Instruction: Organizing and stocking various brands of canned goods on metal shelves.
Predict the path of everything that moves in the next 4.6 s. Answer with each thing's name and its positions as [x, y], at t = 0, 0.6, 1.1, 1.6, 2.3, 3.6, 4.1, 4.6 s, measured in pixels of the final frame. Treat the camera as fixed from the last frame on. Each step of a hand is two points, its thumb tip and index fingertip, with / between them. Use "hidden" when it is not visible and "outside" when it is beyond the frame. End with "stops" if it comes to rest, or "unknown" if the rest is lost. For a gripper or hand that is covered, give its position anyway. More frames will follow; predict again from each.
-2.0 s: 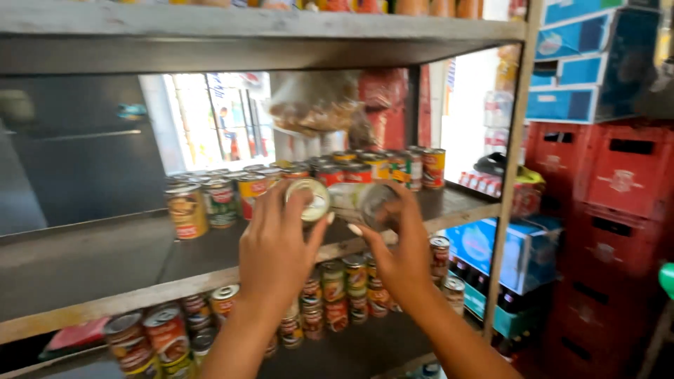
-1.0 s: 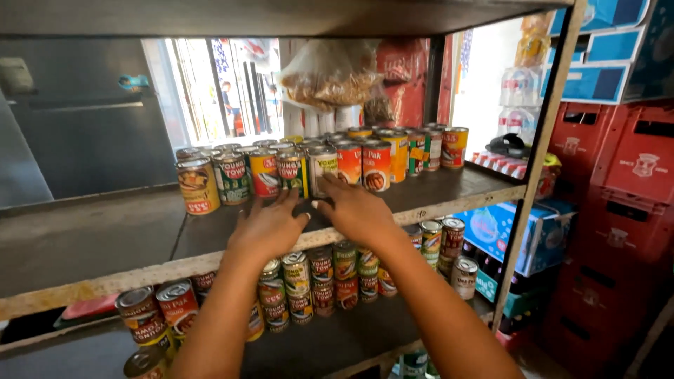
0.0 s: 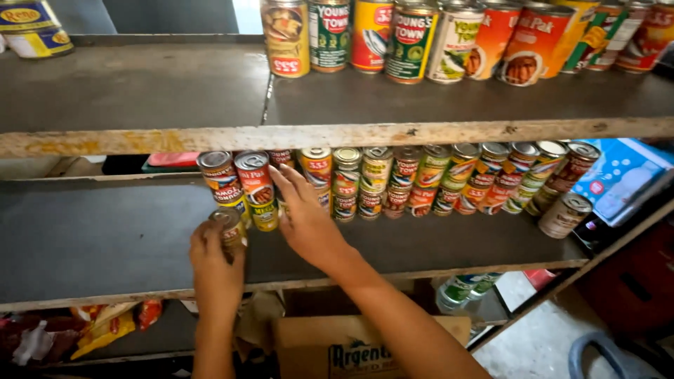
yellow 555 can: [227, 232] [227, 242] [210, 71] [310, 36] [334, 16] [344, 5] stops
orange Uni Pak squid can: [255, 179] [258, 221] [399, 72] [415, 24] [386, 15] [384, 3] stops
yellow and red 555 can: [316, 166] [316, 166] [316, 166] [316, 166] [316, 166] [329, 175] [392, 82] [457, 25]
green 555 sardines can: [347, 172] [347, 172] [347, 172] [347, 172] [347, 172] [357, 183] [488, 94] [473, 43]
left hand: [240, 243]/[222, 219] [242, 256]/[221, 253] [260, 128]/[193, 93] [312, 47]/[262, 7] [315, 50]/[301, 43] [329, 191]/[322, 182] [385, 126]/[330, 86] [439, 56]/outside
right hand: [285, 214]/[273, 169] [255, 241]/[266, 220] [371, 112]/[427, 89] [426, 21]/outside [375, 74]/[387, 46] [358, 202]/[358, 184] [447, 139]/[483, 120] [467, 39]/outside

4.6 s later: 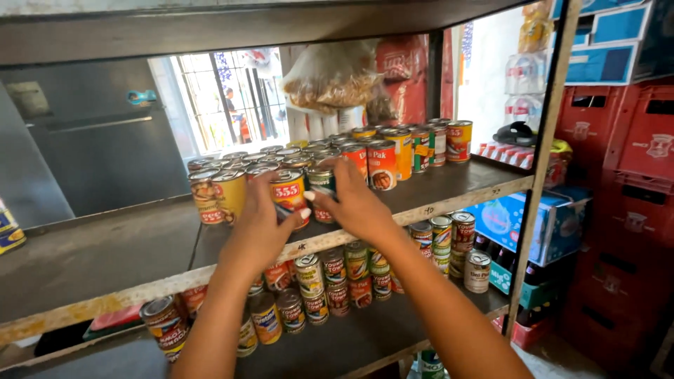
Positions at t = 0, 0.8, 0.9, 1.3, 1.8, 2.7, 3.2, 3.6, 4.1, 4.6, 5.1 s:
yellow 555 can: [231, 195] [231, 195] [231, 195] [231, 195] [208, 206] [104, 210] stops
orange Uni Pak squid can: [252, 189] [252, 189] [252, 189] [252, 189] [252, 189] [188, 209] [85, 218] [49, 236] outside [2, 253] [2, 253]
yellow and red 555 can: [289, 198] [283, 184] [283, 187] [270, 186] [270, 186] [270, 186] [270, 186] [270, 186] [270, 186] [213, 202] [199, 179]
green 555 sardines can: [321, 193] [317, 177] [326, 183] [324, 184] [297, 192] [225, 209] [226, 218] [154, 224] [126, 230] [73, 241] [73, 241]
yellow 555 tuna can: [206, 196] [206, 196] [206, 196] [206, 196] [206, 196] [206, 196] [206, 196] [206, 196] [206, 196] [206, 196] [183, 191]
left hand: [299, 206]/[272, 171] [296, 217]/[271, 189] [293, 216]/[262, 176] [251, 208]/[223, 162] [219, 214]/[203, 173] [193, 223]/[186, 186] [129, 208]/[89, 193] [94, 210]/[67, 204] [140, 223]/[126, 199] [150, 219]/[160, 172] [178, 195]/[163, 180]
right hand: [318, 191]/[329, 164] [313, 207]/[313, 192] [320, 198]/[328, 180] [325, 195]/[333, 155] [303, 213]/[297, 170] [224, 230]/[237, 171] [230, 234]/[234, 185] [164, 240]/[167, 193] [200, 168]/[195, 137] [204, 199]/[230, 158] [203, 190]/[215, 150]

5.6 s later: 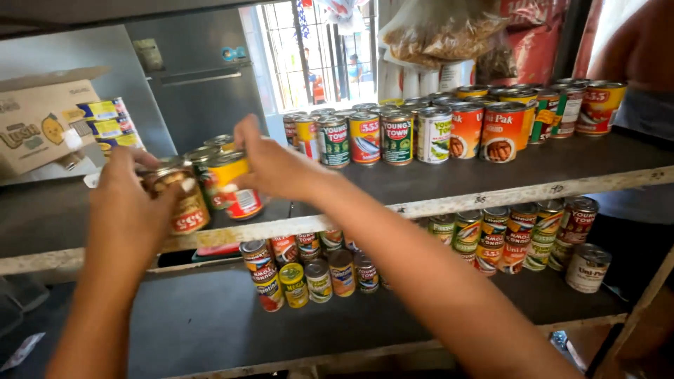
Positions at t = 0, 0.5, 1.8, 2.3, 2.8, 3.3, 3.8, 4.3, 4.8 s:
yellow and red 555 can: [236, 185] [201, 178] [215, 167] [215, 167] hidden hidden hidden hidden hidden
yellow 555 tuna can: [179, 198] [170, 191] [162, 173] stops
dark green Young's Town can: [335, 142] [335, 142] [328, 127] [198, 192] [188, 182] [167, 163] [176, 170] [184, 176] hidden
yellow and red 555 can: [365, 138] [365, 138] [344, 128] [257, 181] [228, 169] [219, 160] stops
yellow and red 555 can: [306, 138] [306, 138] [306, 138] [306, 138] [306, 138] [306, 138] [306, 138] [319, 140] [258, 131]
green 555 sardines can: hidden hidden hidden [347, 134] [347, 134] [347, 134] [348, 138] [353, 138] [306, 137]
left hand: [179, 187]/[145, 164] [174, 185]/[150, 162] [330, 140]/[314, 119] [207, 192]/[179, 162] [200, 210]/[184, 151] [199, 186]/[168, 136] [235, 154]/[213, 105] [314, 149]/[307, 121] [268, 124]/[239, 102]
right hand: [233, 183]/[238, 137] [201, 180]/[207, 144] [351, 136]/[338, 110] [260, 177]/[251, 147] [241, 179]/[201, 124] [238, 157]/[210, 93] [359, 130]/[345, 109] [351, 140]/[341, 114] [313, 127]/[315, 106]

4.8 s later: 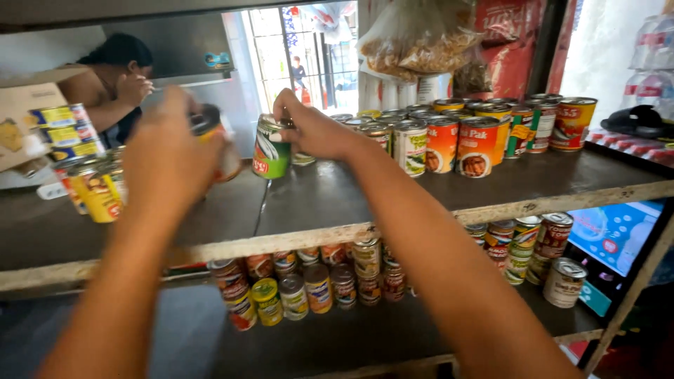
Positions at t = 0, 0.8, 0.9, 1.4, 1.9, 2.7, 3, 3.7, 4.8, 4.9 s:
yellow and red 555 can: [214, 142] [123, 205] [118, 201] [101, 194] [101, 194] [101, 194] hidden hidden hidden hidden
green 555 sardines can: [272, 147] [166, 194] [160, 188] [153, 185] [153, 185] [153, 185] hidden hidden hidden hidden
dark Young's Town can with yellow tag: hidden [266, 145] [266, 145] [266, 145] [276, 144] [253, 123] [145, 188] [109, 210] [127, 198] [129, 197]
white and yellow Young's Town can: hidden [295, 143] [295, 143] [295, 143] [303, 142] [280, 96] [207, 162] [165, 194] [159, 184] [159, 184]
left hand: [225, 135]/[191, 111] [126, 228]/[104, 171] [123, 221]/[101, 169] [110, 191]/[53, 141] [257, 127]/[263, 101] [258, 128]/[239, 103] [159, 176]/[115, 148] [129, 232]/[92, 166] [158, 183]/[129, 141] [228, 165]/[222, 119]
right hand: [279, 138]/[280, 115] [175, 204]/[128, 150] [171, 200]/[127, 148] [309, 134]/[278, 93] [316, 131]/[302, 116] [279, 102]/[287, 76] [205, 155]/[210, 123] [177, 205]/[149, 143] [391, 123]/[388, 74] [424, 121]/[428, 78]

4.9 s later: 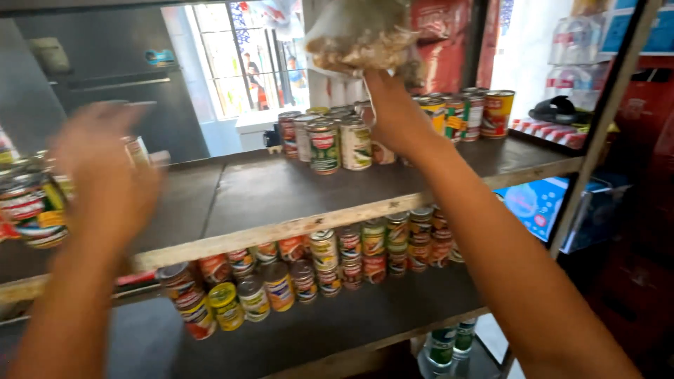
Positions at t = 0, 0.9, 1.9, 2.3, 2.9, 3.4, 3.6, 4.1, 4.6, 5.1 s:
dark green Young's Town can: [324, 145] [263, 129] [42, 228] [44, 221] [53, 219] [53, 219] [53, 219] [53, 219] [53, 219] hidden
white Young's Town can: [356, 144] [360, 140] [108, 203] [85, 205] [102, 191] stops
orange Uni Pak squid can: [385, 136] [385, 136] [385, 136] [385, 136] [385, 136] [385, 136] [385, 136] [386, 132] [276, 166] [94, 206]
orange Uni Pak squid can: [415, 136] [415, 136] [415, 136] [415, 136] [415, 136] [415, 135] [422, 133] [422, 127] [325, 145] [135, 198]
left hand: [157, 166]/[144, 116] [266, 125]/[243, 109] [60, 240]/[20, 178] [61, 233]/[24, 180] [61, 213]/outside [279, 140]/[280, 90] [363, 129]/[373, 91] [389, 144]/[386, 101] [288, 158]/[254, 124] [111, 210]/[55, 181]
right hand: [364, 113]/[364, 70] [364, 144]/[362, 121] [132, 200]/[91, 158] [106, 199]/[93, 170] [219, 193]/[190, 130] [387, 138]/[398, 95] [408, 129]/[420, 95] [411, 136]/[420, 96] [335, 154]/[331, 125] [157, 213]/[149, 152]

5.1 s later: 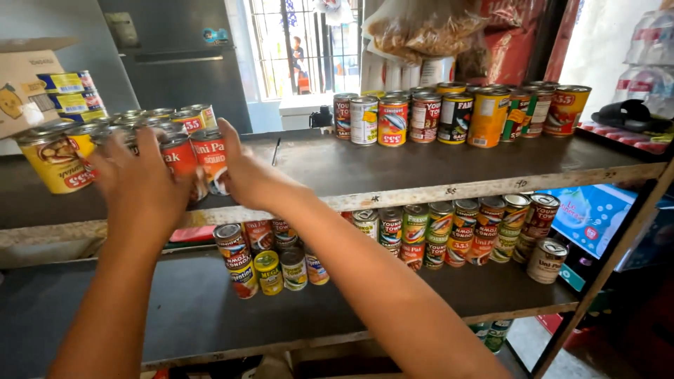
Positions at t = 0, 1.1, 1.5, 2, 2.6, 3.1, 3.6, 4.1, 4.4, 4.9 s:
dark green Young's Town can: hidden hidden hidden hidden [160, 154] [165, 151] [196, 146] stops
orange Uni Pak squid can: [181, 163] [187, 155] [186, 158] [197, 152] [223, 140] [229, 137] [248, 133] stops
orange Uni Pak squid can: [215, 161] [214, 145] [221, 142] hidden hidden hidden hidden hidden hidden hidden
left hand: [196, 168]/[156, 137] [200, 185]/[136, 120] [193, 170]/[141, 148] [194, 171]/[186, 152] [163, 169]/[112, 137] [177, 177]/[162, 168] [172, 144]/[150, 125] [357, 121]/[361, 90] [367, 142]/[372, 94] [370, 131]/[364, 105]
right hand: [229, 177]/[229, 121] [217, 150]/[224, 112] [234, 164]/[231, 152] [200, 133]/[192, 107] [239, 156]/[233, 120] [240, 166]/[245, 142] [373, 121]/[372, 101] [411, 132]/[402, 93] [404, 133]/[399, 98] [386, 136]/[395, 104]

